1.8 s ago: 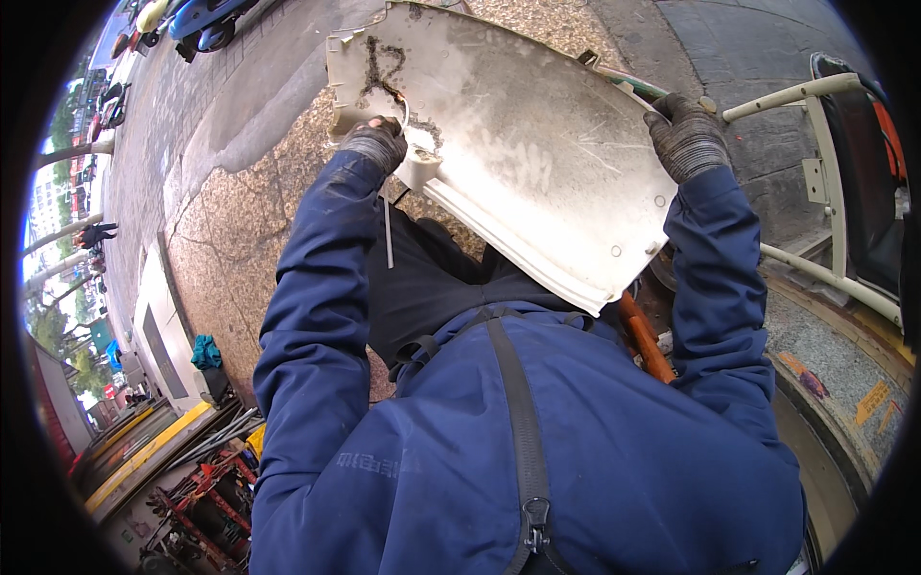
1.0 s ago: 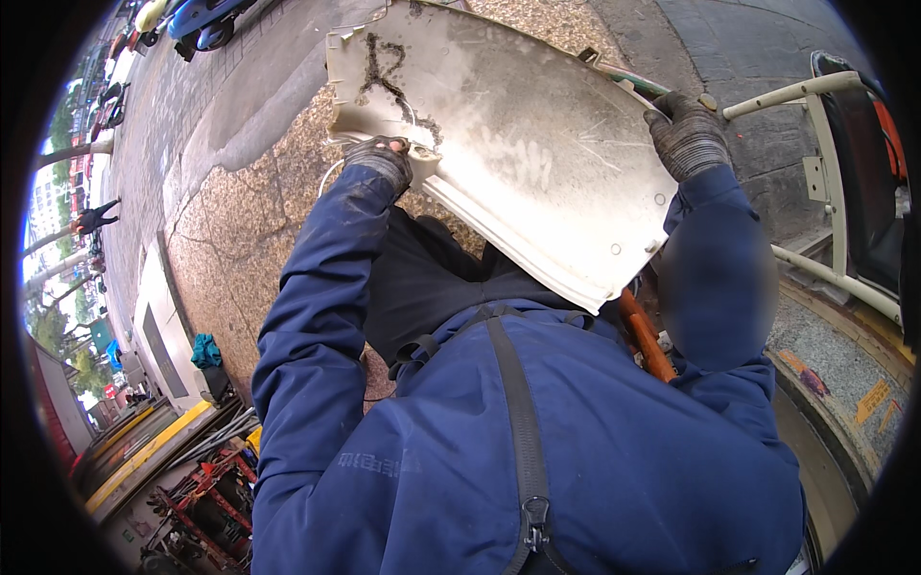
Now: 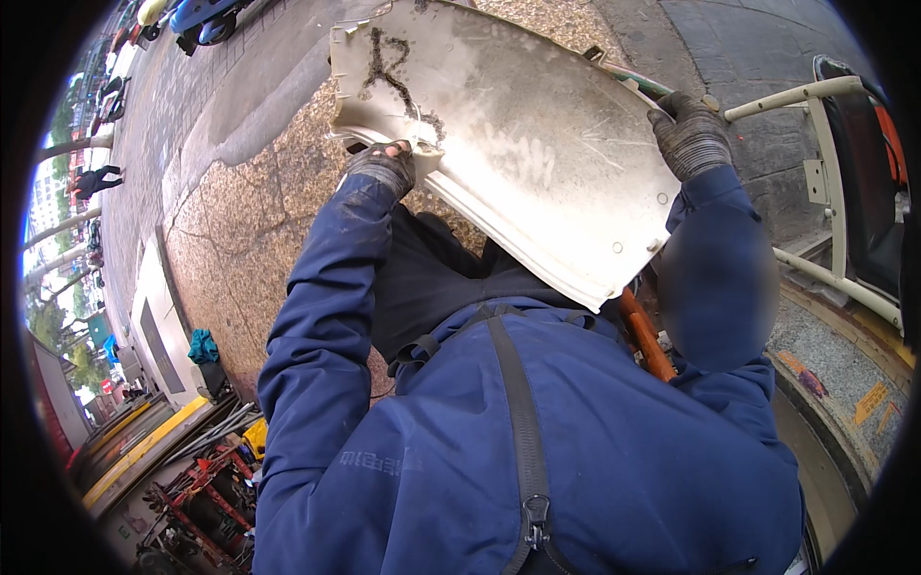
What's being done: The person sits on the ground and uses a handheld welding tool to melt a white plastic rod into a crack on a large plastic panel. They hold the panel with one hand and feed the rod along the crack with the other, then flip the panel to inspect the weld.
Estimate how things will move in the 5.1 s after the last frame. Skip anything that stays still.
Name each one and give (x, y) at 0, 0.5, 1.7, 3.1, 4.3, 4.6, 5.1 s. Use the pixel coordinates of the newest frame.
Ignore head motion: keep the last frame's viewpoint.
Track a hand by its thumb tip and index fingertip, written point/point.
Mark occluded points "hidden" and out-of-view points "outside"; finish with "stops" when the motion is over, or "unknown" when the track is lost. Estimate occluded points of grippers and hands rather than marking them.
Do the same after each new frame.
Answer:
white plastic welding rod: (343, 181) (341, 187) (346, 195) (360, 204) (369, 214) (377, 210) (424, 233)
left hand: (406, 154)/(401, 157) (407, 160)/(401, 165) (414, 169)/(409, 172) (432, 175)/(427, 185) (445, 191)/(437, 191) (438, 178)/(430, 175) (416, 155)/(422, 150)

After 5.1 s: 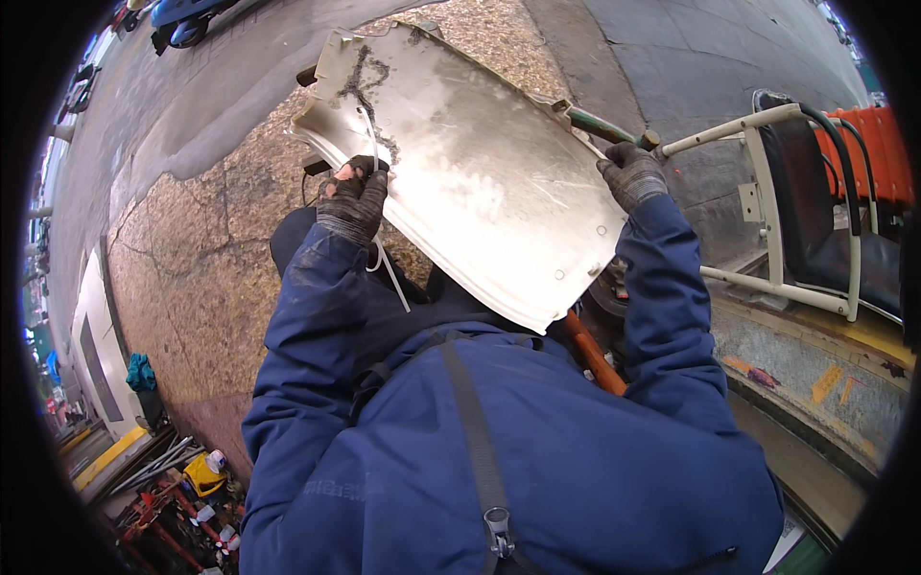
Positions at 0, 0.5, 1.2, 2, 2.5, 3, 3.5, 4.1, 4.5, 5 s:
large white plastic panel: (472, 172) (471, 172) (463, 169) (428, 152) (436, 174) (443, 162) (430, 165) (437, 178) (459, 178) (462, 163)
white plastic welding rod: (380, 253) (422, 239) (427, 171) (419, 113) (368, 63) (439, 160) (498, 119) (551, 202) (552, 165) (558, 150)
left hand: (378, 176)/(383, 171) (423, 163)/(423, 153) (419, 96)/(415, 96) (415, 43)/(392, 38) (406, 55)/(395, 52) (424, 71)/(417, 77) (517, 143)/(499, 146) (530, 168)/(509, 136) (393, 212)/(371, 211) (397, 172)/(386, 165)
right hand: (601, 164)/(612, 158) (591, 145)/(604, 135) (550, 117)/(561, 109) (554, 163)/(563, 125) (553, 184)/(568, 140) (545, 124)/(553, 102) (539, 111)/(555, 101) (536, 116)/(542, 119) (561, 99)/(562, 97) (564, 96)/(563, 91)

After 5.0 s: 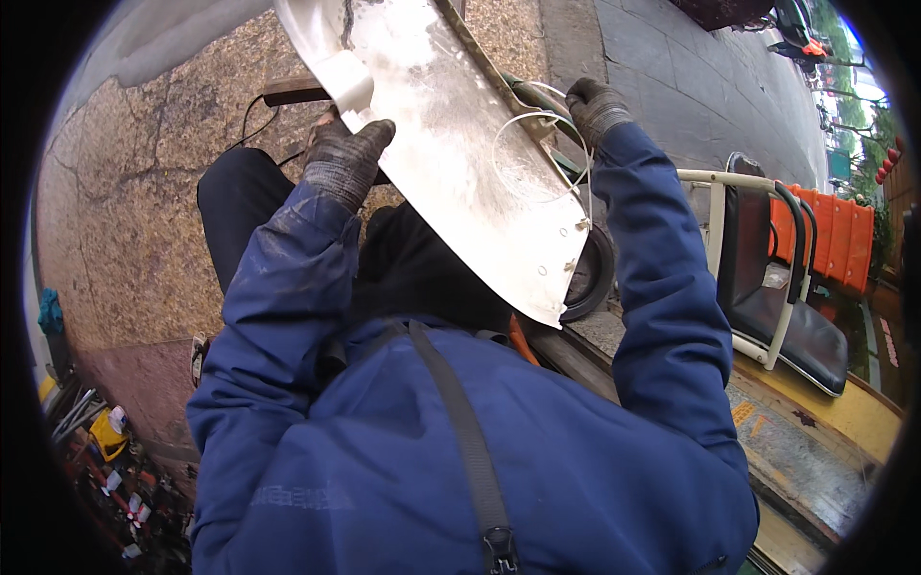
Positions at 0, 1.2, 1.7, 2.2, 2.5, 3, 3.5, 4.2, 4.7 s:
large white plastic panel: (453, 137) (460, 138) (457, 143) (443, 152) (436, 153) (426, 150) stops
white plastic welding rod: (543, 149) (529, 149) (532, 151) (532, 158) (530, 160) stops
left hand: (380, 127)/(366, 115) (384, 112)/(371, 100) (382, 93)/(371, 84) (347, 105)/(340, 91) (337, 103)/(331, 94) (314, 100)/(292, 86) (495, 100)/(489, 69) (501, 103)/(493, 76) (500, 106)/(495, 85)
right hand: (570, 100)/(568, 95) (555, 98)/(555, 95) (555, 100)/(550, 92) (558, 108)/(554, 100) stops

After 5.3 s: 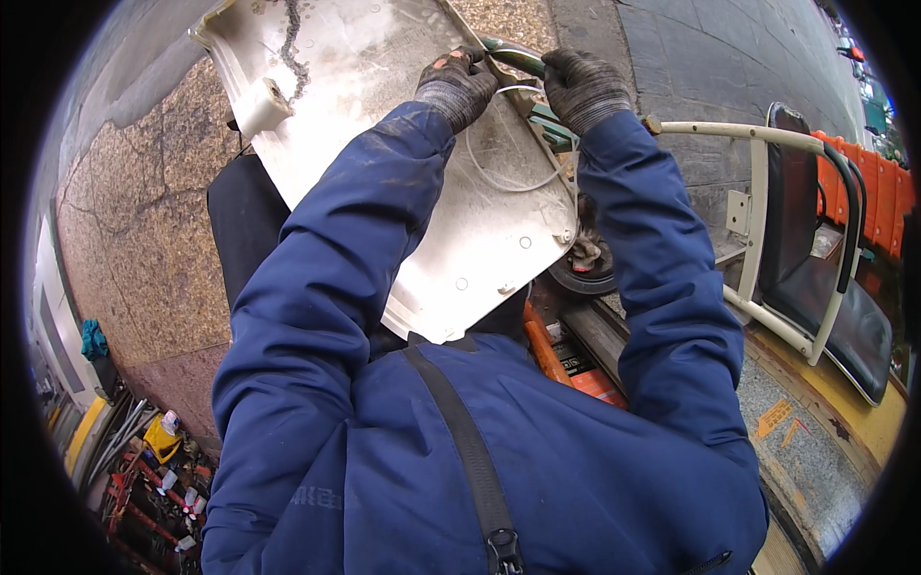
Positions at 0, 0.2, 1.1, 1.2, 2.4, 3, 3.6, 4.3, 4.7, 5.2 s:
large white plastic panel: (399, 144) (399, 144) (398, 143) (398, 143) (408, 146) (409, 144) (401, 138) (390, 142) (406, 129) (418, 124)
white plastic welding rod: (515, 137) (514, 137) (513, 127) (513, 126) (499, 125) (496, 124) (502, 106) (586, 95) (511, 110) (512, 72)
left hand: (483, 77)/(475, 55) (482, 77)/(473, 54) (476, 74)/(473, 56) (476, 74)/(473, 57) (470, 48)/(479, 34) (486, 49)/(479, 44) (251, 102)/(250, 103) (275, 65)/(268, 52) (279, 10)/outside outside
right hand: (547, 70)/(546, 59) (549, 70)/(549, 59) (546, 56)/(549, 46) (546, 55)/(549, 46) (555, 64)/(558, 62) (553, 68)/(558, 65) (561, 75)/(553, 67) (606, 52)/(602, 48) (514, 44)/(522, 52) (548, 37)/(544, 45)

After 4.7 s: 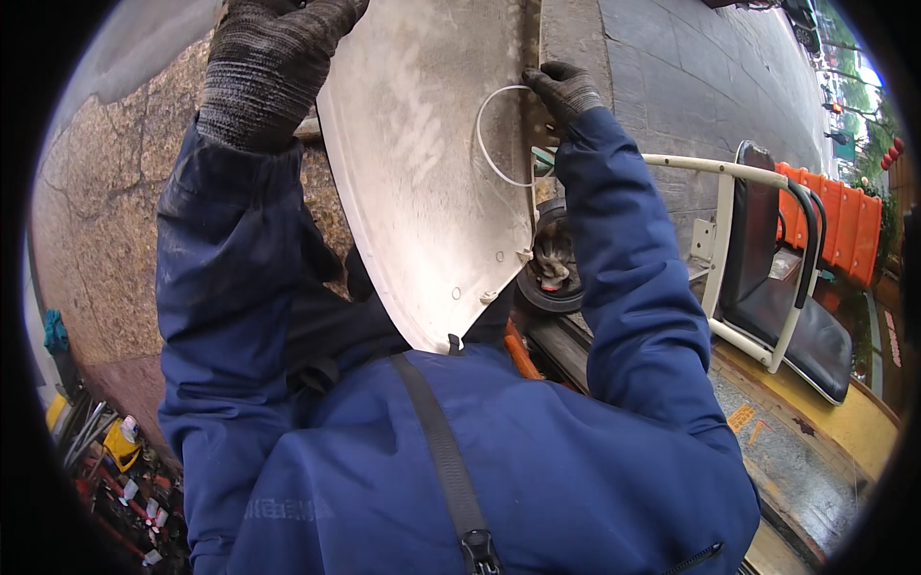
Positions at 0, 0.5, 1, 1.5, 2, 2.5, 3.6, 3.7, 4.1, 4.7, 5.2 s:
large white plastic panel: (427, 144) (447, 141) (458, 145) (463, 144) (467, 143) (492, 54) (559, 54) (576, 53) (491, 20) (549, 16) (569, 21)
white plastic welding rod: (511, 135) (520, 101) (529, 112) (521, 98) (514, 92) (490, 91) (622, 113) (643, 147) (714, 183) (707, 166) (759, 190)
left hand: (363, 1)/outside outside (459, 1)/outside (468, 2)/outside (475, 1)/outside (455, 11)/outside (367, 16)/outside (322, 22)/outside (211, 68)/outside (203, 78)/(201, 8) (201, 78)/(201, 11)
right hand: (524, 74)/(528, 82) (559, 73)/(552, 79) (547, 79)/(542, 84) (539, 84)/(538, 87) (555, 88)/(549, 83) (542, 86)/(542, 85) (684, 139)/(676, 125) (715, 156)/(708, 140) (784, 183)/(771, 166) (726, 87)/(687, 77) (769, 129)/(734, 98)

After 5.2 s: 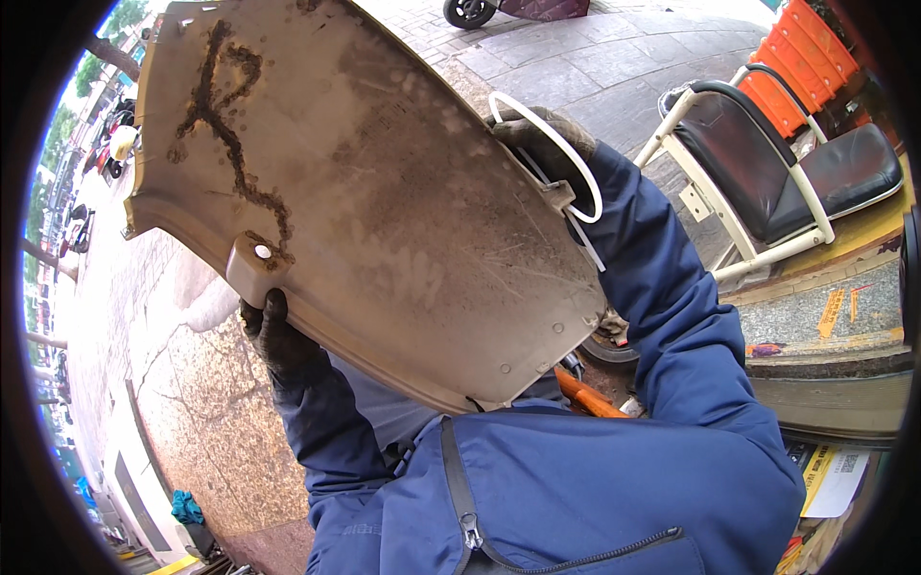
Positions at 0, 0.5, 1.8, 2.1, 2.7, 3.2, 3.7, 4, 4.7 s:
large white plastic panel: (371, 206) (376, 202) (313, 233) (303, 229) (272, 222) (308, 215) (351, 205) (358, 226) (300, 328)
white plastic welding rod: (553, 155) (547, 156) (531, 184) (493, 190) (425, 197) (452, 178) (465, 178) (451, 202) (416, 236)
left hand: (274, 295)/(259, 269) (287, 284)/(273, 258) (283, 292)/(275, 270) (278, 297)/(271, 275) (255, 308)/(235, 292) (241, 290)/(219, 277) (258, 259)/(246, 244) (251, 231)/(236, 206) (232, 257)/(230, 234)
right hand: (499, 129)/(481, 136) (498, 124)/(478, 135) (481, 122)/(452, 132) (475, 132)/(474, 133) (426, 157)/(432, 136) (466, 127)/(477, 126) (483, 131)/(484, 131) (463, 155)/(466, 152) (423, 210)/(421, 203)

